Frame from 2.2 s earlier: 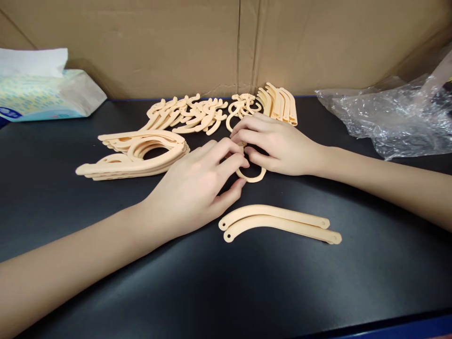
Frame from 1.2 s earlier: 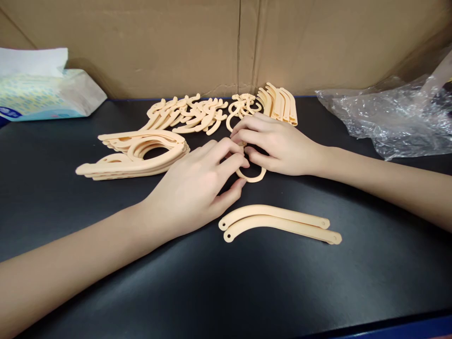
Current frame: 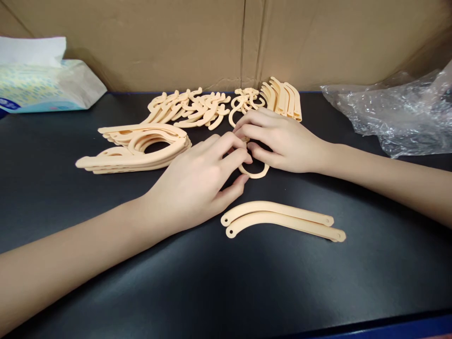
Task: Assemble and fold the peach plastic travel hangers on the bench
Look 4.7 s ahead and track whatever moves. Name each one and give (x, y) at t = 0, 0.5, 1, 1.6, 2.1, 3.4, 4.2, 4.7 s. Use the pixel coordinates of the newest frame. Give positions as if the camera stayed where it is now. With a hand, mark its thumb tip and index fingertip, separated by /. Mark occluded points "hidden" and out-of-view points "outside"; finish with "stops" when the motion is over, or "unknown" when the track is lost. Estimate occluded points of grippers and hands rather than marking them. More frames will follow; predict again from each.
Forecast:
peach plastic hanger hook: (250, 169) (250, 168) (249, 167) (261, 173) (260, 172) (257, 164) (246, 175) (246, 169)
left hand: (243, 173)/(245, 166) (243, 172)/(245, 166) (242, 172)/(245, 166) (250, 181)/(259, 182) (251, 182)/(259, 182) (248, 180)/(254, 178) (259, 183)/(242, 187) (218, 110)/(198, 108)
right hand: (249, 145)/(237, 147) (248, 144)/(236, 146) (248, 144)/(237, 146) (248, 142)/(235, 144) (252, 126)/(241, 140) (250, 135)/(247, 132) (248, 146)/(246, 153) (248, 142)/(242, 143)

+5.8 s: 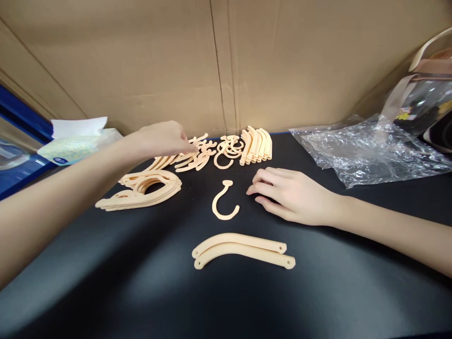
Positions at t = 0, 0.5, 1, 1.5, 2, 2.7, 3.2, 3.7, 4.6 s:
peach plastic hanger hook: (222, 202) (222, 202) (222, 202) hidden hidden hidden (225, 204) (218, 205) (236, 210)
small peach hanger clip arm: (189, 162) (198, 163) (243, 169) (268, 190) (270, 195) (261, 184) (253, 190) (240, 193) (237, 199)
small peach hanger clip arm: (194, 166) (199, 166) (236, 179) (262, 197) (262, 203) (262, 197) (251, 195) (240, 198) (239, 202)
right hand: (257, 198)/(251, 196) (257, 198)/(251, 195) (270, 175)/(261, 158) (274, 167)/(266, 172) (270, 170)/(267, 178) (268, 207)/(258, 184) (264, 188)/(260, 186) (259, 196)/(252, 195) (248, 209)/(235, 206)

